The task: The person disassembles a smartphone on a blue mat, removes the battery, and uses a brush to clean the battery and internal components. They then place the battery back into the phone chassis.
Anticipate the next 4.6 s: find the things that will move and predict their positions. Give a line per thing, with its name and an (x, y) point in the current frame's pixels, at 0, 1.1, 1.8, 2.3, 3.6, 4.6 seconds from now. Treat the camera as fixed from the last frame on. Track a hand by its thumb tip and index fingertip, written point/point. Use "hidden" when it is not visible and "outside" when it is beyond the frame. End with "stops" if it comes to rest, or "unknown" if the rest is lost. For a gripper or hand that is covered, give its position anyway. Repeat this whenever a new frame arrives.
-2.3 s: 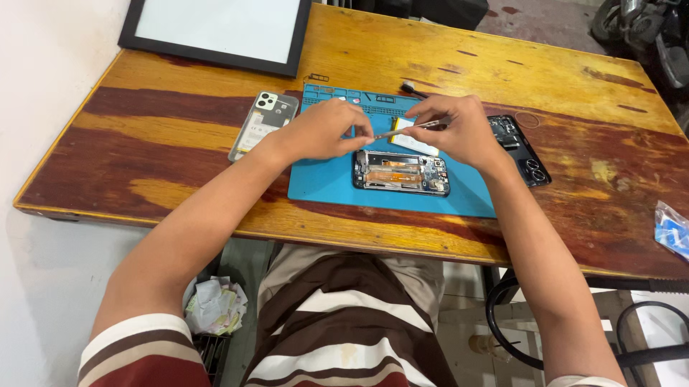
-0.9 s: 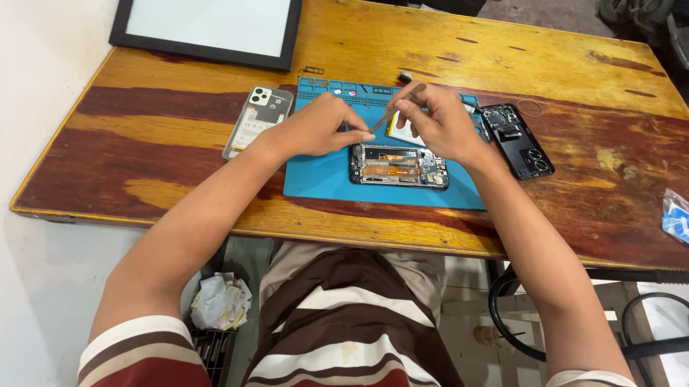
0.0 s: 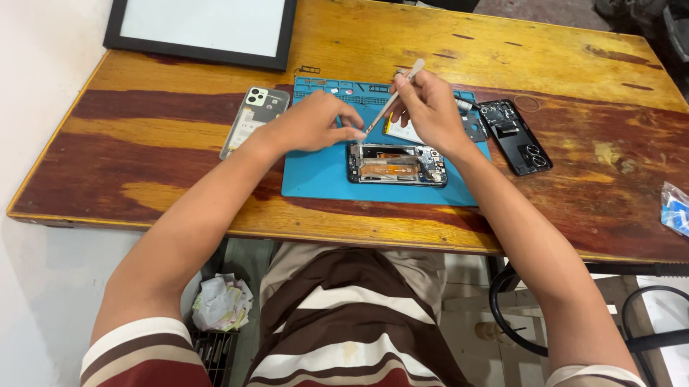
metal tweezers: (393, 98) (389, 118) (393, 113) (379, 115) (338, 113) (438, 42)
left hand: (364, 139)/(363, 126) (348, 152)/(365, 141) (344, 134)/(361, 137) (352, 136)/(358, 134) (348, 152)/(350, 139) (352, 168)/(335, 148)
right hand: (400, 78)/(395, 93) (392, 101)/(387, 113) (392, 104)/(387, 105) (379, 108)/(382, 112) (318, 93)/(331, 98) (437, 54)/(444, 55)

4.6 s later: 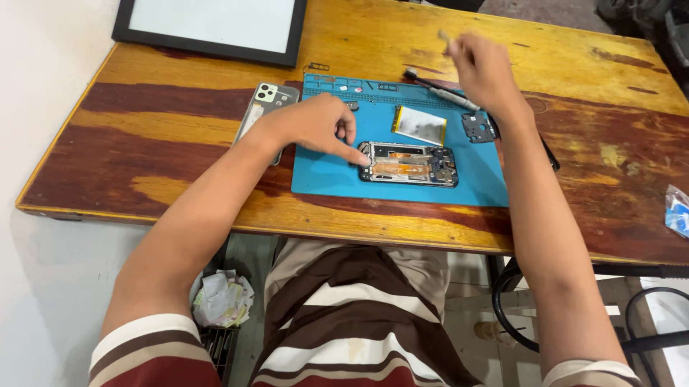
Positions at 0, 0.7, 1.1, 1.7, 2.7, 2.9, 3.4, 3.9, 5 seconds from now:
metal tweezers: (446, 41) (469, 80) (460, 83) hidden hidden hidden (468, 75) (471, 87) (394, 86)
black cleaning brush: (433, 83) (433, 83) (436, 85) (454, 40) (416, 48) (396, 68) (455, 72) (458, 89) (387, 61)
small metal phone part: (366, 160) (368, 154) (365, 154) (351, 76) (336, 52) (349, 50) (349, 60) (354, 72) (333, 40)
silver screwdriver: (454, 99) (454, 99) (454, 99) (454, 99) hidden hidden (442, 94) (451, 113) (480, 121)
left hand: (358, 166)/(341, 146) (355, 172)/(352, 151) (351, 163)/(351, 150) (343, 85)/(359, 76) (325, 53)/(342, 50) (332, 57)/(349, 56) (343, 65)/(355, 64) (351, 79)/(361, 75) (331, 51)/(334, 45)
right hand: (444, 53)/(451, 54) (457, 91)/(461, 86) (451, 96)/(458, 86) (451, 54)/(456, 59) (413, 71)/(405, 59) (401, 85)/(394, 72) (449, 99)/(453, 86) (461, 122)/(463, 110) (378, 82)/(399, 102)

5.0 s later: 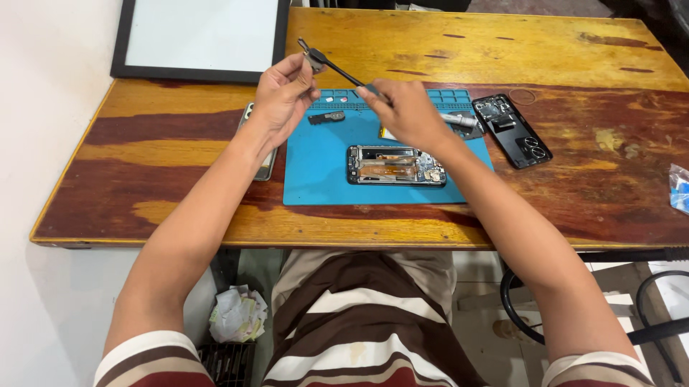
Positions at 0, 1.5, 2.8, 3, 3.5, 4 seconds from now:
metal tweezers: (377, 94) (389, 87) (400, 85) (407, 83) (436, 89) (434, 88)
black cleaning brush: (346, 74) (355, 71) (364, 78) (373, 78) (408, 99) (403, 95)
small metal phone part: (310, 56) (322, 55) (327, 70) (328, 74) (360, 131) (357, 153)
left hand: (312, 66)/(315, 60) (325, 73)/(324, 47) (326, 86)/(325, 64) (327, 88)/(330, 69) (355, 131)/(361, 122) (357, 146)/(367, 141)
right hand: (361, 91)/(384, 108) (371, 84)/(394, 104) (376, 89)/(397, 106) (389, 86)/(407, 106) (420, 105)/(432, 99) (420, 96)/(430, 95)

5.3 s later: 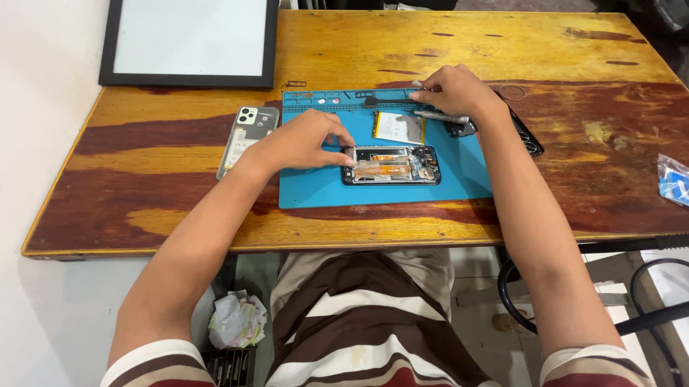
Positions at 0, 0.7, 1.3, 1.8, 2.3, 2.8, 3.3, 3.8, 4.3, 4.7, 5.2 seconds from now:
metal tweezers: (421, 86) (417, 88) (419, 88) (416, 89) (420, 98) (410, 103) (399, 108) (404, 99) (419, 93) (406, 101) (404, 109)
black cleaning brush: (401, 101) (400, 108) (405, 110) (404, 110) (399, 109) (375, 128) (378, 146) (376, 135) (389, 128) (376, 133) (378, 136)
small metal phone part: (350, 158) (354, 159) (358, 159) (357, 158) (350, 125) (323, 112) (336, 139) stops
left hand: (351, 166)/(352, 149) (357, 169)/(354, 145) (356, 171)/(356, 153) (353, 168)/(355, 145) (347, 128)/(340, 124) (327, 107)/(334, 104) (342, 152)/(347, 142) (344, 153)/(351, 142) (342, 155)/(350, 145) stops
right hand: (413, 98)/(425, 97) (410, 99)/(419, 94) (414, 99)/(420, 92) (407, 96)/(412, 90) (413, 112)/(415, 98) (399, 126)/(400, 128) (390, 138)/(405, 136) (391, 124)/(409, 123) (400, 124)/(425, 119) (392, 129)/(415, 122) (390, 132)/(418, 128)

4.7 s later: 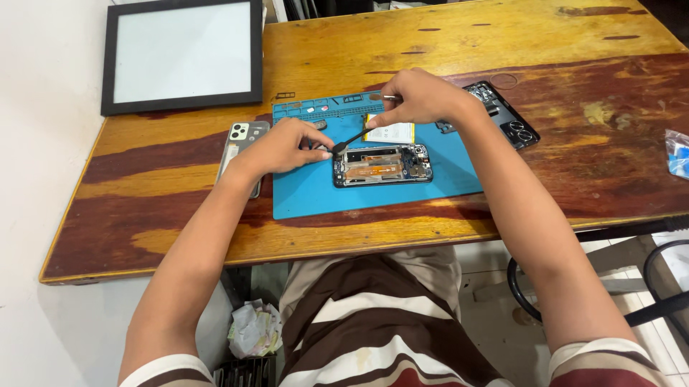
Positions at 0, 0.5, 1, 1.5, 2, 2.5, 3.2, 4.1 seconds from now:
metal tweezers: (388, 98) (387, 106) (389, 107) (386, 114) (395, 108) (392, 111) (391, 105) (388, 103)
black cleaning brush: (362, 133) (365, 136) (365, 138) (367, 143) stops
right hand: (377, 127)/(400, 117) (376, 131)/(404, 123) (375, 134)/(393, 130) (376, 137)/(406, 131) (387, 133)/(409, 128) (387, 136)/(393, 129) (385, 135)/(412, 124) (385, 131)/(410, 118)

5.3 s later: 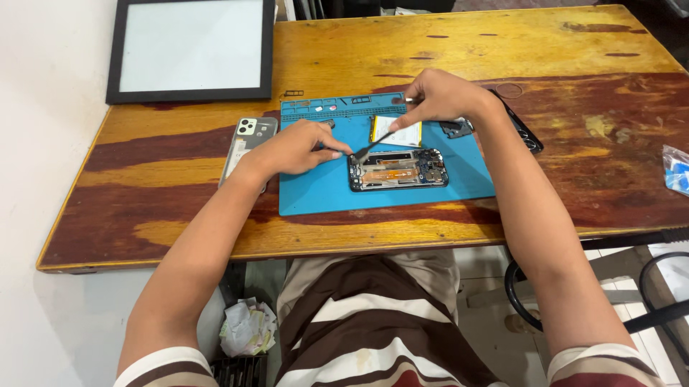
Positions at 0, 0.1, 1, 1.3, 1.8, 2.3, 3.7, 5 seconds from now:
metal tweezers: (404, 100) (404, 98) (400, 100) (400, 94) (394, 110) (406, 93) (404, 97) (405, 101)
black cleaning brush: (381, 139) (379, 138) (377, 141) (372, 137) (376, 153) (377, 132) (385, 115) (386, 116)
left hand: (337, 158)/(353, 152) (338, 158)/(352, 152) (338, 158)/(353, 151) (337, 157)/(350, 150) (337, 159)/(353, 152) (335, 158)/(348, 149) (359, 148)/(357, 145) (359, 159)/(357, 149)
right hand: (398, 130)/(424, 120) (393, 130)/(419, 118) (394, 132)/(418, 121) (391, 126)/(416, 116) (388, 140)/(408, 130) (393, 125)/(414, 118) (402, 107)/(410, 102) (401, 111)/(416, 110)

